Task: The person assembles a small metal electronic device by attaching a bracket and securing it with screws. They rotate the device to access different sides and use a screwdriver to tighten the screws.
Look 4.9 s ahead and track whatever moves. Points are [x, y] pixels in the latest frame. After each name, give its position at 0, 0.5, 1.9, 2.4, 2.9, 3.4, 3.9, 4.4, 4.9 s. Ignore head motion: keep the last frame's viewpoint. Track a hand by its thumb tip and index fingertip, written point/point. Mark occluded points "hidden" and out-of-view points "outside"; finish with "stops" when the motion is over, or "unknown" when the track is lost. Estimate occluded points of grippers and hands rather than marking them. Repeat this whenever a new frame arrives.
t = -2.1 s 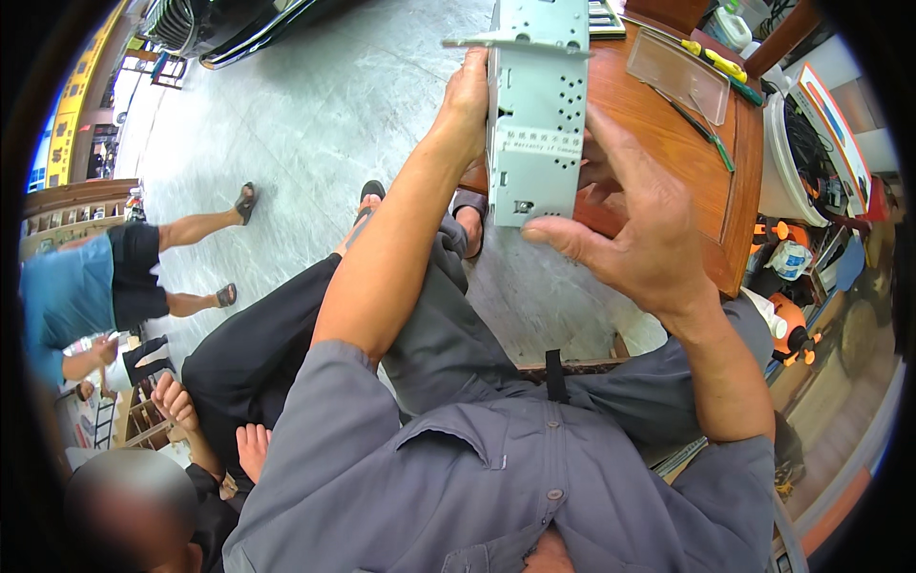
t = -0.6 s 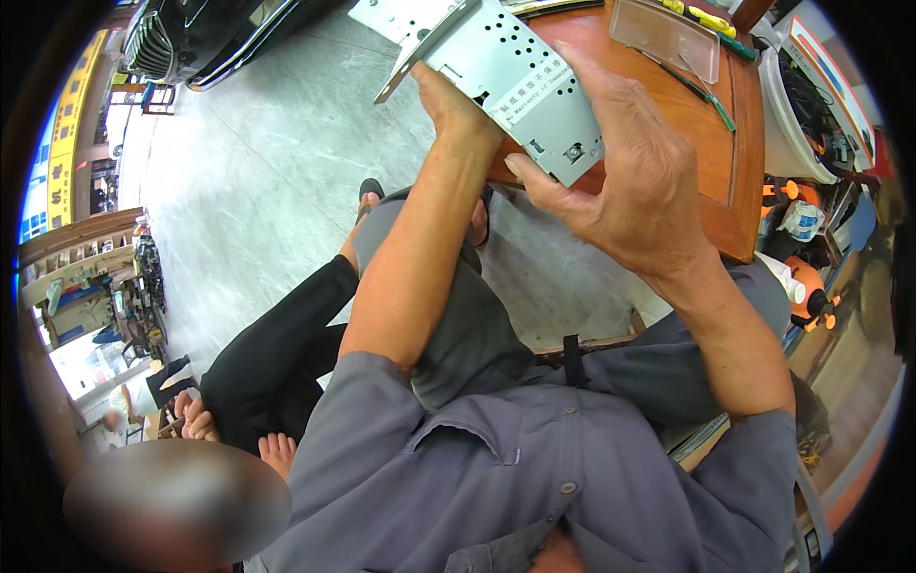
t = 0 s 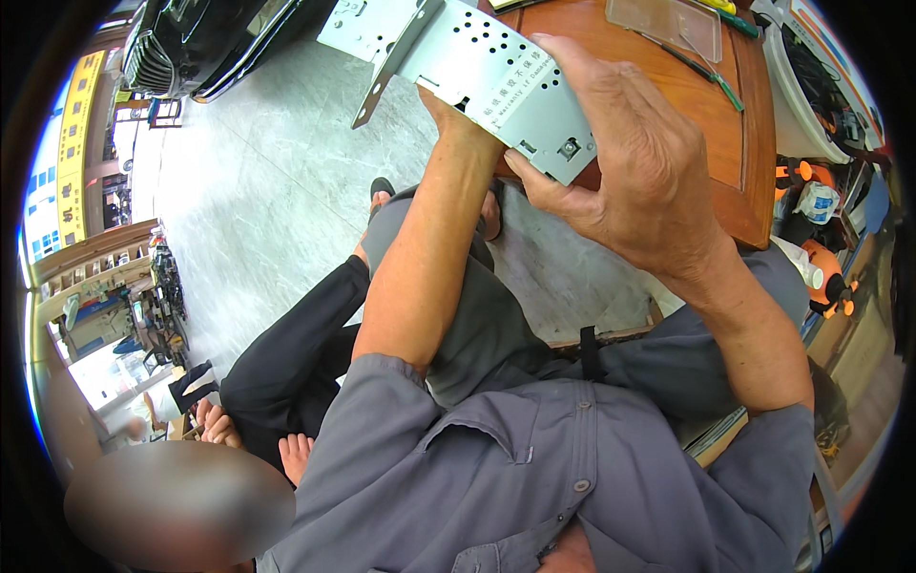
silver metal car stereo unit with bracket: [479, 72] [472, 77] [531, 39] [551, 44] [537, 45] [484, 40] [479, 55] [489, 53] [483, 77]
small green-handled screwdriver: [719, 79] [719, 79] [719, 79] [719, 79] [719, 79] [719, 79] [720, 78] [720, 78] [733, 23]
left hand: [451, 48]/[486, 30] [437, 46]/[482, 23] [438, 39]/[487, 44] [479, 35]/[505, 77] [495, 36]/[424, 7] [449, 4]/outside [413, 23]/outside [418, 26]/outside [450, 90]/outside

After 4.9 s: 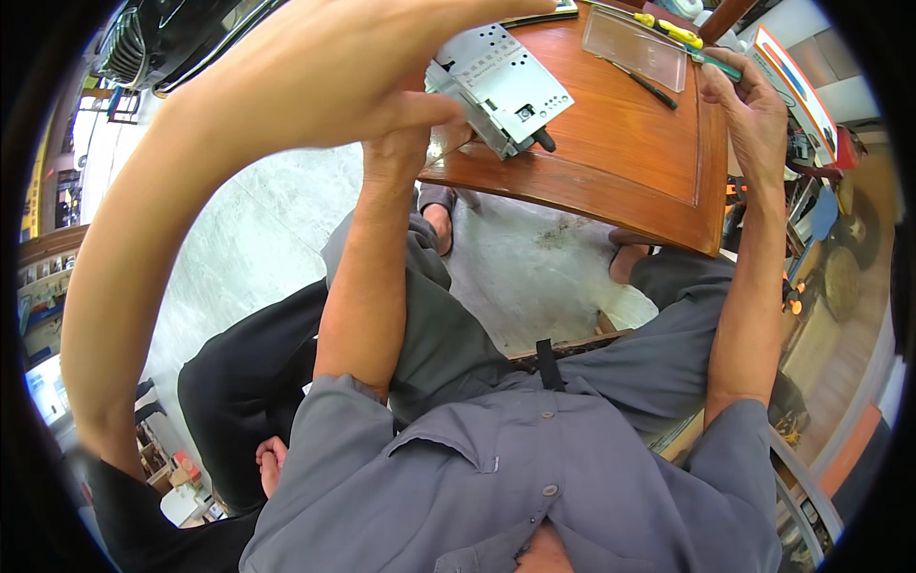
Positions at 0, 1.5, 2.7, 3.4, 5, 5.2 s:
silver metal car stereo unit with bracket: [494, 86] [434, 148] [454, 97] [467, 95] stops
small green-handled screwdriver: [704, 59] [478, 235] [458, 203] [580, 124] [562, 136] [539, 158]
left hand: [459, 94]/[540, 4] [407, 139]/[440, 103] [410, 41]/[358, 17] [417, 29]/[362, 9] [412, 30]/[353, 12] [410, 32]/[350, 15]
right hand: [708, 68]/[705, 52] [507, 263]/[462, 239] [441, 205]/[443, 186] [574, 120]/[548, 101] [545, 151]/[520, 134] [530, 160]/[510, 145]

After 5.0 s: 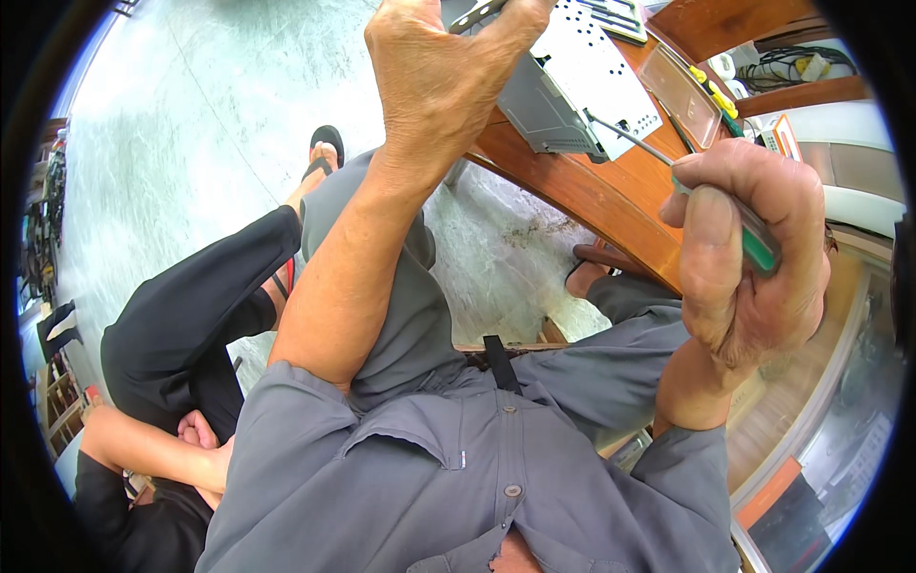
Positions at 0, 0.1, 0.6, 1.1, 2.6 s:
small green-handled screwdriver: [683, 175] [652, 183] [711, 148] [706, 146] [694, 122]
right hand: [695, 192]/[687, 167] [676, 192]/[668, 169] [765, 151]/[728, 119] [756, 159]/[720, 119] [756, 123]/[714, 99]

